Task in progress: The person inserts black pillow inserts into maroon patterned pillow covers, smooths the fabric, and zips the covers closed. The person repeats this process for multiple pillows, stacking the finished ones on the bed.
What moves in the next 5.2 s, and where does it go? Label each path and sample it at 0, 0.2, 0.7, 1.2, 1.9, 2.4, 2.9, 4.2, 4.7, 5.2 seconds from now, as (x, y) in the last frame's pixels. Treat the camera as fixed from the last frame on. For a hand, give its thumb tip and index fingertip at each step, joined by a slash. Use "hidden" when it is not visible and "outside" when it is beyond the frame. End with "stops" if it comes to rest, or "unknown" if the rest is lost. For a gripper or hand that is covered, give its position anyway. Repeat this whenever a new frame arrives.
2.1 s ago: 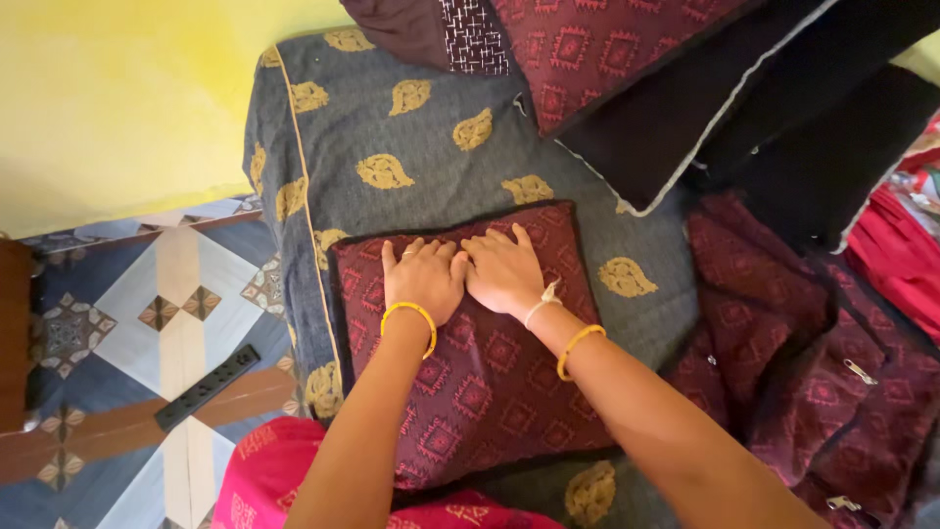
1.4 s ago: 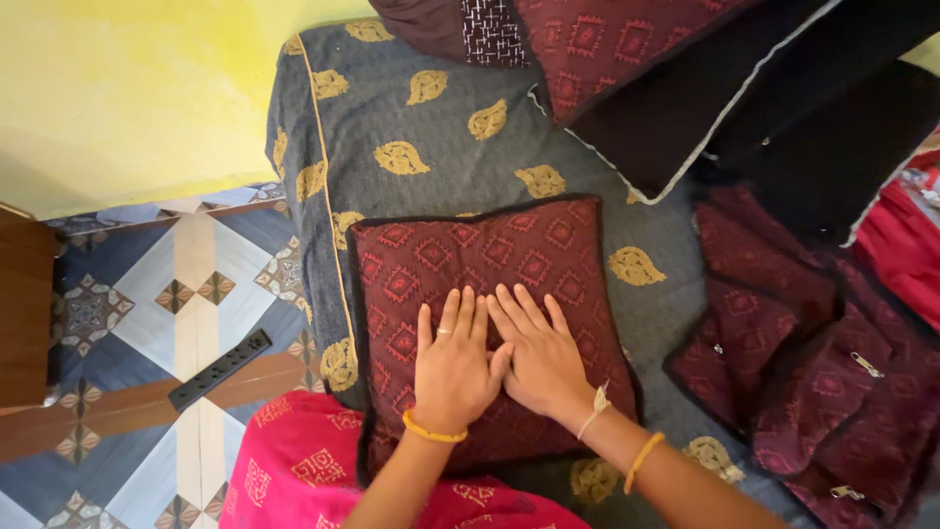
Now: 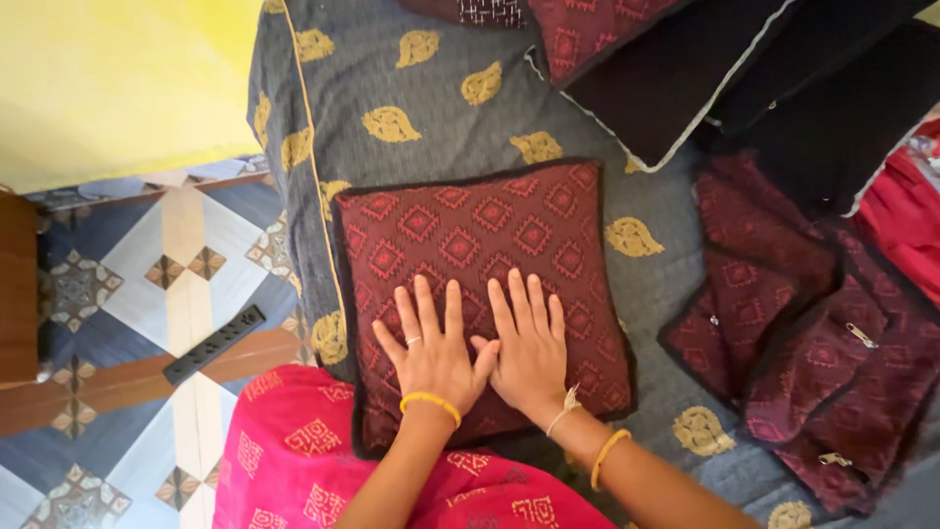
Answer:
maroon patterned pillow: (482, 306) (482, 306) (481, 294) (488, 308) (386, 135) (378, 58) (372, 71) stops
maroon patterned pillow: (595, 22) (595, 22) (595, 22) (595, 22) (595, 22) (595, 22) outside outside stops
black pillow insert with white seam: (676, 73) (676, 73) (676, 73) (676, 73) (676, 73) (676, 73) (676, 73) (676, 73) (718, 38) (494, 254)
left hand: (495, 345)/(448, 285) (483, 342)/(429, 292) (397, 316)/(353, 302) (405, 328)/(383, 328) (370, 236)/(319, 177) (364, 140)/(317, 125) (571, 6)/(563, 33) (592, 129)/(614, 162) (632, 94)/(633, 97) (422, 312)/(430, 310)
right hand: (476, 338)/(496, 283) (498, 366)/(513, 310) (572, 355)/(612, 310) (619, 308)/(618, 312) (551, 210)/(547, 196) (516, 233)/(530, 193) (515, 240)/(530, 201) (522, 237)/(529, 198) (526, 244)/(532, 214) (545, 302)/(543, 286)

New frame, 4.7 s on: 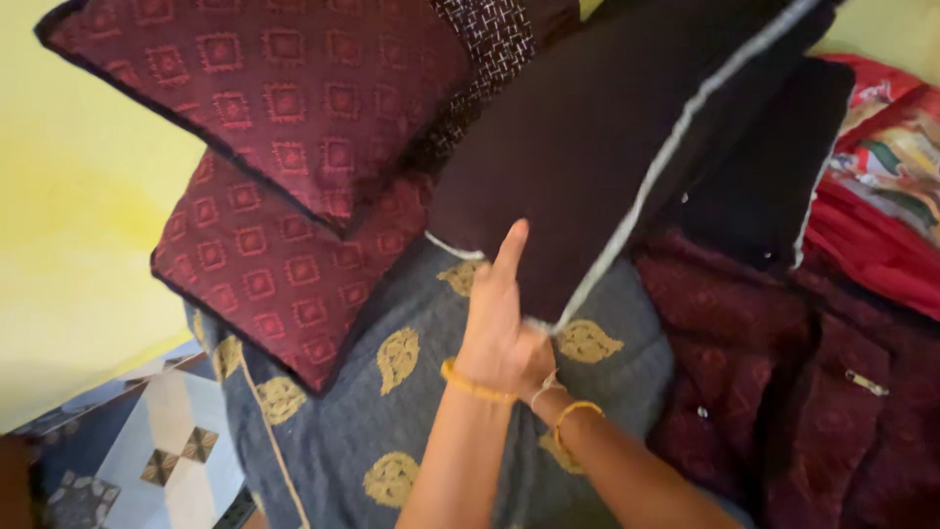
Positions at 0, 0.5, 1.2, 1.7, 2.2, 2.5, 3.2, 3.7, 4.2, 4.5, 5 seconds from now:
black pillow insert with white seam: (595, 154) (443, 391) (426, 408) (424, 426) (424, 426) (424, 426) (424, 426) (424, 426) (421, 431) (406, 447) (406, 447)
left hand: (523, 227)/(533, 220) (373, 483)/(387, 471) (424, 408)/(386, 367) (397, 331)/(363, 308) (369, 380)/(301, 374) (430, 471)/(366, 436) (393, 345)/(362, 309) (396, 484)/(314, 471) (347, 459)/(288, 455) (430, 442)/(393, 394) (403, 342)/(365, 311)
right hand: (490, 351)/(488, 318) (527, 403)/(524, 382) (417, 415)/(399, 371) (398, 335)/(398, 292) (434, 332)/(467, 281) (436, 431)/(449, 371) (383, 323)/(391, 284) (495, 440)/(509, 383) (559, 353)/(570, 340) (436, 421)/(437, 364) (395, 324)/(406, 282)

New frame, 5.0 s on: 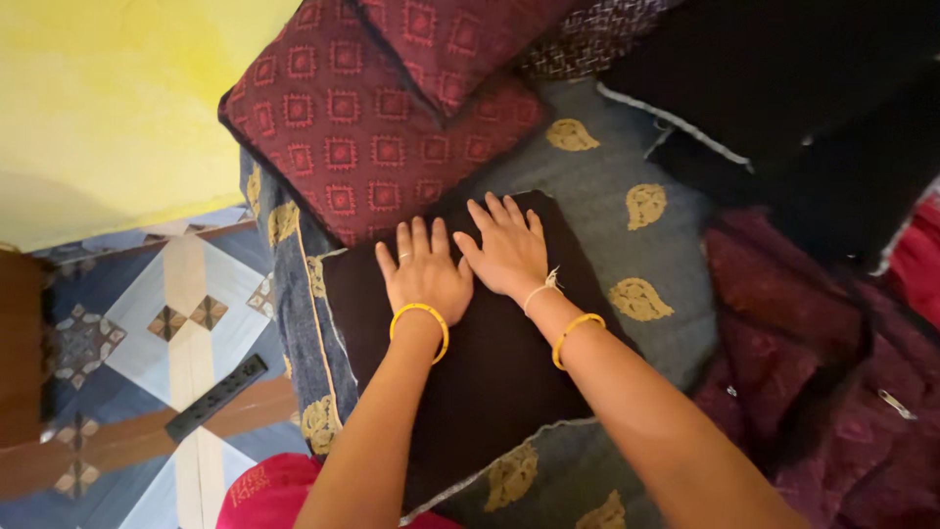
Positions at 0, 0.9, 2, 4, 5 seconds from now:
black pillow insert with white seam: (467, 345) (467, 345) (636, 455) outside outside
maroon zippered pillow cover: (859, 411) (859, 411) outside (475, 334) (440, 270)
maroon zippered pillow cover: (778, 301) (778, 301) outside (759, 240) (877, 526)
left hand: (467, 257)/(433, 219) (491, 359)/(422, 316) (533, 414)/(487, 361) (331, 271)/(368, 262) (272, 260)/(239, 225)
right hand: (460, 239)/(475, 202) (586, 307)/(613, 278) outside (837, 235)/(835, 219) (664, 270)/(682, 242)

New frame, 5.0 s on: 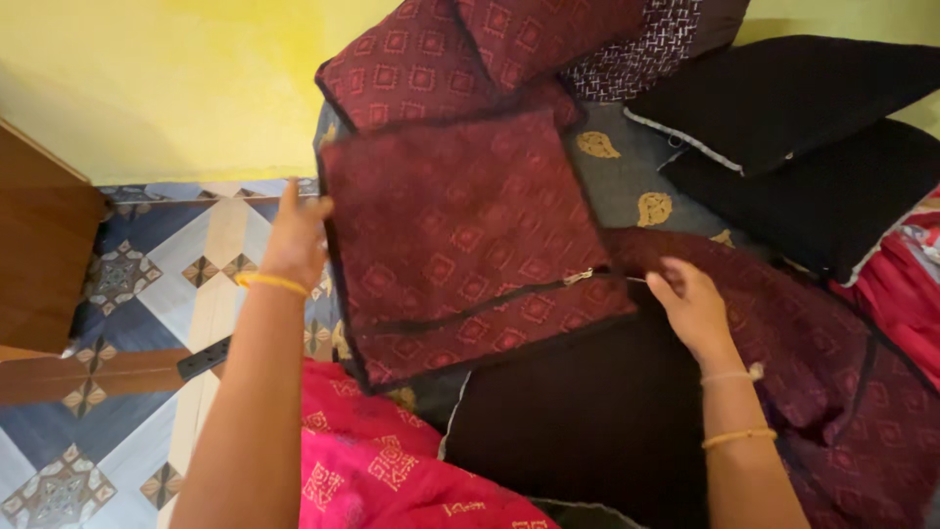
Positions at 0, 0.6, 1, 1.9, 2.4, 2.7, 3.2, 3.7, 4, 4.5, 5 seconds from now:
black pillow insert with white seam: (587, 426) (659, 383) (832, 320) (764, 311) stops
maroon zippered pillow cover: (463, 250) (485, 260) (470, 265) (465, 288) (460, 291) (460, 289) (466, 287) (465, 281) (468, 284) (479, 284) (497, 289)
left hand: (332, 207)/(308, 179) (397, 327)/(400, 296) (388, 335)/(392, 302) (552, 343)/(540, 335) (564, 340)/(548, 335) (551, 339)/(535, 335) (499, 343)/(474, 333) (437, 352)/(404, 338) (383, 359)/(349, 347) (378, 349)/(357, 314) (378, 344)/(385, 324)
right hand: (653, 281)/(671, 263) (744, 301)/(800, 300) (856, 333)/(932, 338) (572, 347)/(587, 301) (553, 359)/(578, 310) (555, 357)/(579, 310) (555, 354)/(578, 308) (556, 350)/(578, 306) (557, 349)/(579, 305) (587, 330)/(618, 304) (616, 354)/(622, 334)

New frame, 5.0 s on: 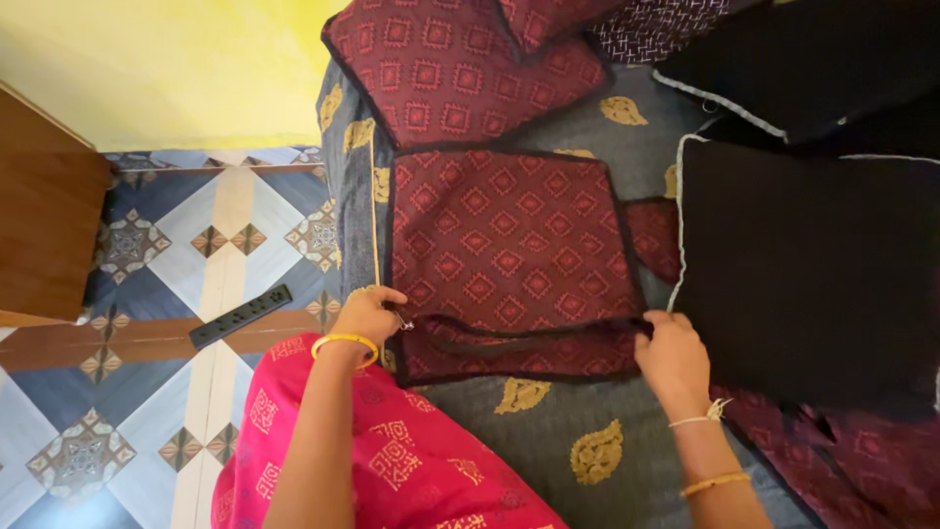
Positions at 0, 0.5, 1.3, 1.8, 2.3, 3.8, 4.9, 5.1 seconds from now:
black pillow insert with white seam: (815, 276) (815, 276) (815, 276) (815, 276) (815, 276) (765, 308) (615, 403) (596, 395)
maroon zippered pillow cover: (514, 264) (501, 270) (501, 268) (501, 268) (501, 268) (520, 271) (522, 226) (522, 232)
left hand: (393, 320)/(400, 300) (396, 235)/(391, 217) (475, 249)/(460, 206) (486, 270)/(461, 221) (515, 353)/(496, 287) (491, 335)/(491, 330) (536, 279)/(530, 273) (513, 302)/(514, 293)
right hand: (638, 332)/(644, 311) (598, 234)/(623, 220) (492, 228)/(512, 183) (509, 257)/(524, 207) (578, 291)/(606, 244) (858, 247)/(870, 251) (641, 287)/(642, 293) (652, 275)/(661, 281)

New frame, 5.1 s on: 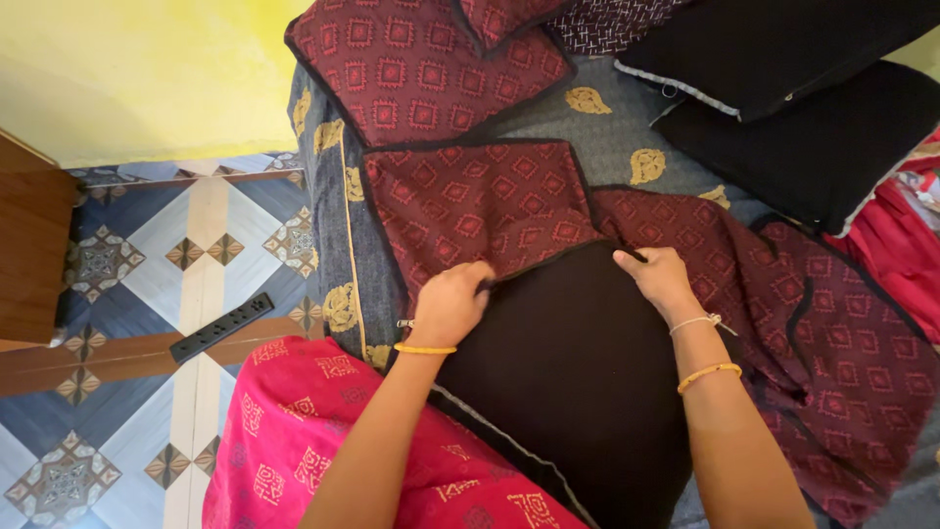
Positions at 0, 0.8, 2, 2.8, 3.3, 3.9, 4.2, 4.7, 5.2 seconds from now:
black pillow insert with white seam: (570, 375) (589, 380) (588, 362) (560, 378) (539, 367) (544, 361) (569, 340) (587, 326) (580, 319)
maroon zippered pillow cover: (482, 217) (478, 229) (489, 225) (467, 235) (497, 238) (503, 238) (529, 208) (547, 204) (538, 210)
left hand: (481, 288)/(482, 279) (424, 305)/(425, 291) (456, 321)/(446, 311) (590, 206)/(587, 200) (616, 276)/(611, 272) (443, 317)/(411, 305) (472, 263)/(455, 251) (491, 250)/(480, 247) (497, 315)/(487, 305)
right hand: (617, 255)/(627, 261) (463, 425)/(462, 412) (671, 283)/(663, 277) (550, 351)/(576, 254) (580, 298)/(583, 279) (609, 272)/(614, 270) (637, 265)/(641, 268) (498, 321)/(494, 268) (491, 233)/(500, 211)

